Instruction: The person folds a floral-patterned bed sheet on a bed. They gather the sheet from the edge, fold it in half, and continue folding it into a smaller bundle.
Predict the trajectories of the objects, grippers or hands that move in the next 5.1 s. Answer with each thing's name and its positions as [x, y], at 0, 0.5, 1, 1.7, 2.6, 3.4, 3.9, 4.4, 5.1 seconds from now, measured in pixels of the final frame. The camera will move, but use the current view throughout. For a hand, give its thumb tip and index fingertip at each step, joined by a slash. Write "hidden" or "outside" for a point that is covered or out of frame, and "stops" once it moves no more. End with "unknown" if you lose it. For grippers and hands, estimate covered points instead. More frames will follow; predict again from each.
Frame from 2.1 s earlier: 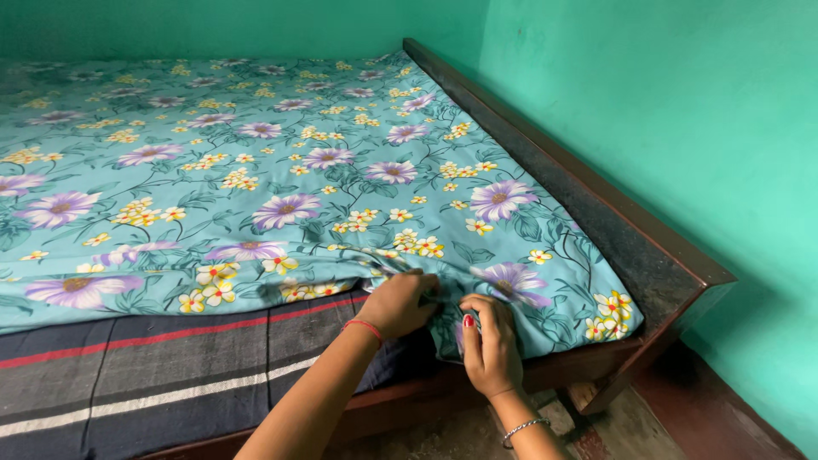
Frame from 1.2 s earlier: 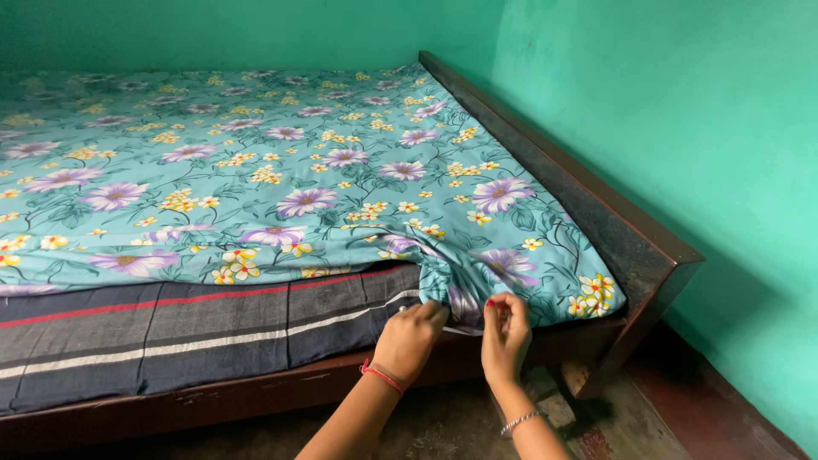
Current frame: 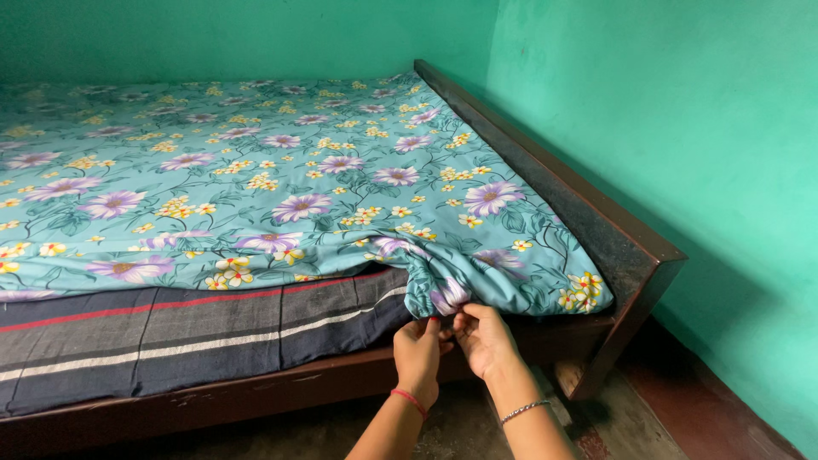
left hand: [438, 317]/[441, 318] [436, 326]/[438, 327] [437, 337]/[435, 334] [453, 343]/[445, 352] [446, 353]/[431, 347] [431, 317]/[435, 299] [470, 341]/[472, 306] [464, 321]/[464, 319] [445, 300]/[451, 288]
right hand: [467, 304]/[464, 307] [468, 313]/[466, 311] [476, 312]/[466, 311] [493, 296]/[480, 292] [480, 293]/[477, 294] [505, 312]/[517, 310] [510, 317]/[507, 318] [499, 317]/[499, 317] [462, 320]/[473, 296]

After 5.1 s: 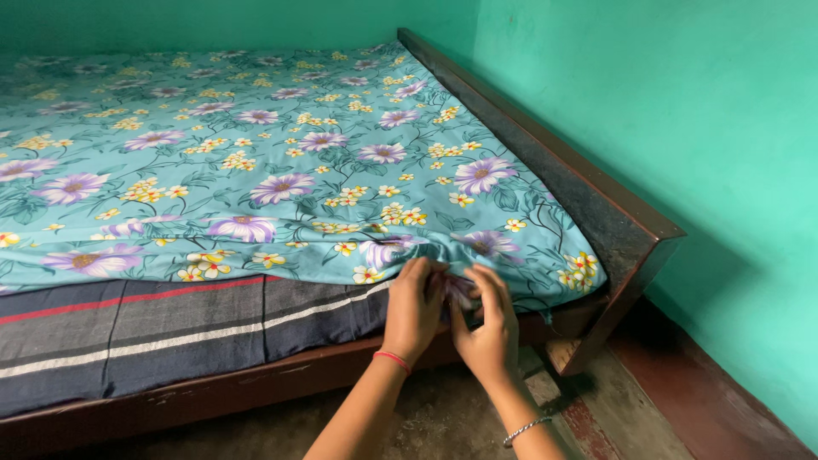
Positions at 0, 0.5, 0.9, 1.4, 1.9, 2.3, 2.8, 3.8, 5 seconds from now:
teal floral bed sheet: [274, 166] [270, 159] [273, 156] [273, 152] [289, 152] [285, 156] [276, 155] [267, 150] [288, 155]
left hand: [440, 281]/[447, 269] [394, 286]/[375, 233] [388, 248]/[387, 218] [389, 261]/[379, 219] [396, 259]/[389, 225] [383, 258]/[369, 236] [354, 241]/[347, 222] [436, 252]/[442, 219] [461, 264]/[469, 247]
right hand: [458, 302]/[470, 277] [459, 266]/[458, 244] [434, 266]/[438, 265] [419, 261]/[415, 234] [415, 244]/[415, 220] [454, 251]/[450, 232] [478, 228]/[481, 242] [454, 230]/[449, 226] [499, 299]/[507, 282]

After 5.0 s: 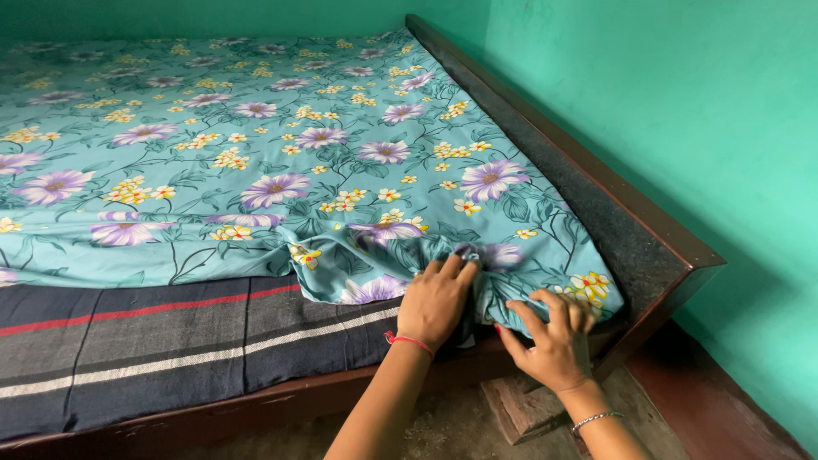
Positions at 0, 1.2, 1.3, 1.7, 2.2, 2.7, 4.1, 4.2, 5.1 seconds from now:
teal floral bed sheet: [271, 164] [276, 163] [277, 164] [275, 165] [275, 168] [300, 168] [359, 173] stops
left hand: [461, 285]/[471, 267] [485, 305]/[487, 277] [486, 308]/[491, 276] [465, 292]/[474, 272] [458, 288]/[471, 264] [525, 296]/[528, 286] [550, 320]/[575, 323] [561, 301]/[575, 298] [544, 258]/[566, 255]
right hand: [502, 327]/[512, 309] [527, 306]/[523, 285] [531, 300]/[529, 288] [520, 317]/[513, 294] [492, 321]/[481, 307] [476, 313]/[480, 298] [476, 304]/[484, 295] [475, 307]/[484, 296] [466, 307]/[486, 281]

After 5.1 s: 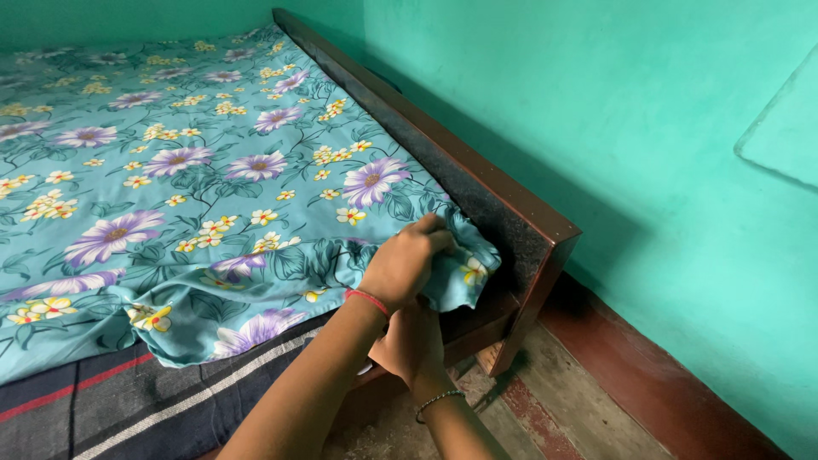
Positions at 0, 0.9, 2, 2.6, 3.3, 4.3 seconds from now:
teal floral bed sheet: [204, 199] [200, 196] [205, 190] [220, 189] stops
left hand: [428, 254]/[449, 246] [428, 281]/[429, 248] [403, 274]/[379, 230] [397, 267]/[381, 232] [421, 282]/[415, 242] [419, 268]/[423, 252]
right hand: [361, 321]/[377, 288] [492, 262]/[492, 260] [445, 240]/[447, 230] [444, 221]/[452, 217] [488, 210]/[483, 219] [495, 220]/[482, 207]

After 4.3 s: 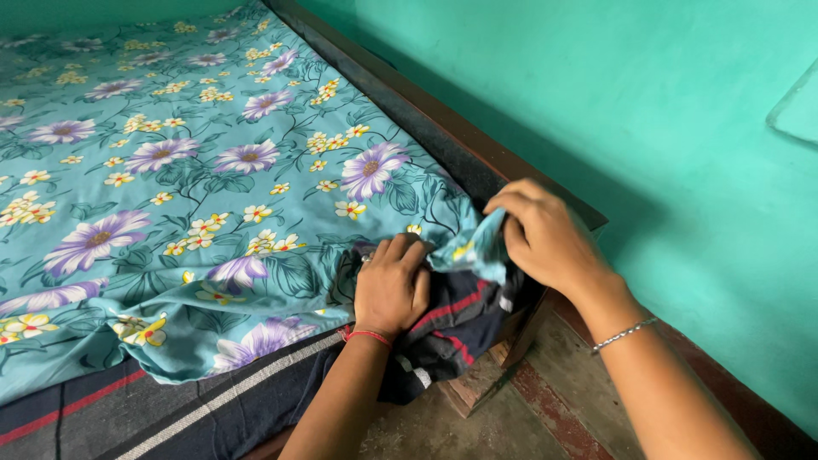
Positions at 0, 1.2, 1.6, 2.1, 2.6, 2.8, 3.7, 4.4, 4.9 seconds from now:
teal floral bed sheet: [196, 192] [182, 194] [183, 194] [186, 189] [183, 182] [178, 181] [173, 185] stops
left hand: [422, 271]/[426, 253] [379, 223]/[375, 244] [412, 245]/[408, 229] [373, 240]/[371, 237] [377, 236]/[378, 213] [366, 227]/[370, 213] [375, 227]/[369, 203] [397, 254]/[397, 235] [387, 257]/[386, 223]
right hand: [505, 219]/[489, 204] [395, 289]/[400, 284] [408, 271]/[415, 251] [410, 250]/[425, 227] [372, 234]/[373, 226] [398, 220]/[402, 198] [435, 213]/[435, 208] [403, 212]/[398, 197] [424, 184]/[413, 206]

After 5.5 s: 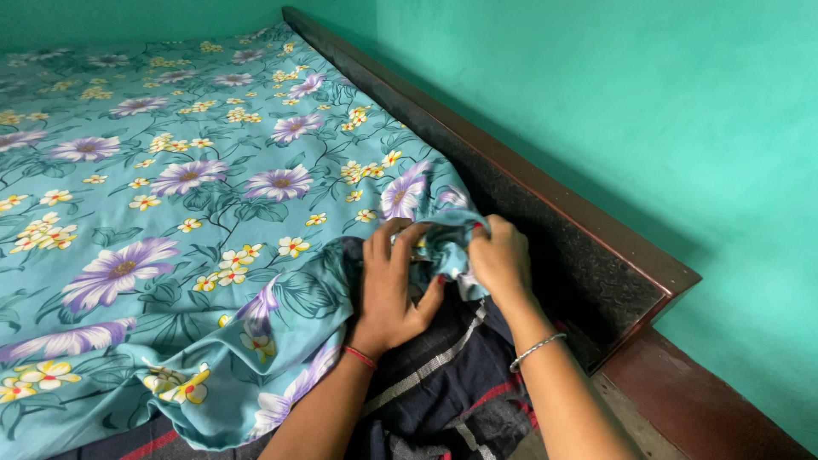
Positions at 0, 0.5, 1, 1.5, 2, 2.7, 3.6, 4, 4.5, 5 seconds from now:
teal floral bed sheet: [222, 217] [221, 216] [215, 218] [221, 217] [214, 215] [212, 211] [235, 205] [245, 204] [224, 204] [216, 192]
left hand: [438, 280]/[423, 231] [389, 269]/[398, 232] [366, 268]/[370, 228] [353, 280]/[353, 249] [341, 256]/[328, 235] [345, 265]/[324, 234] [312, 274]/[320, 246] [365, 255]/[347, 206] [315, 213]/[323, 197] [396, 204]/[409, 176]
right hand: [479, 224]/[481, 231] [430, 245]/[418, 207] [435, 231]/[450, 209] [393, 243]/[403, 185] [357, 250]/[361, 219] [361, 247]/[363, 223] [385, 208]/[394, 190] [389, 228]/[388, 200] [400, 210]/[392, 189] [439, 209]/[441, 199]

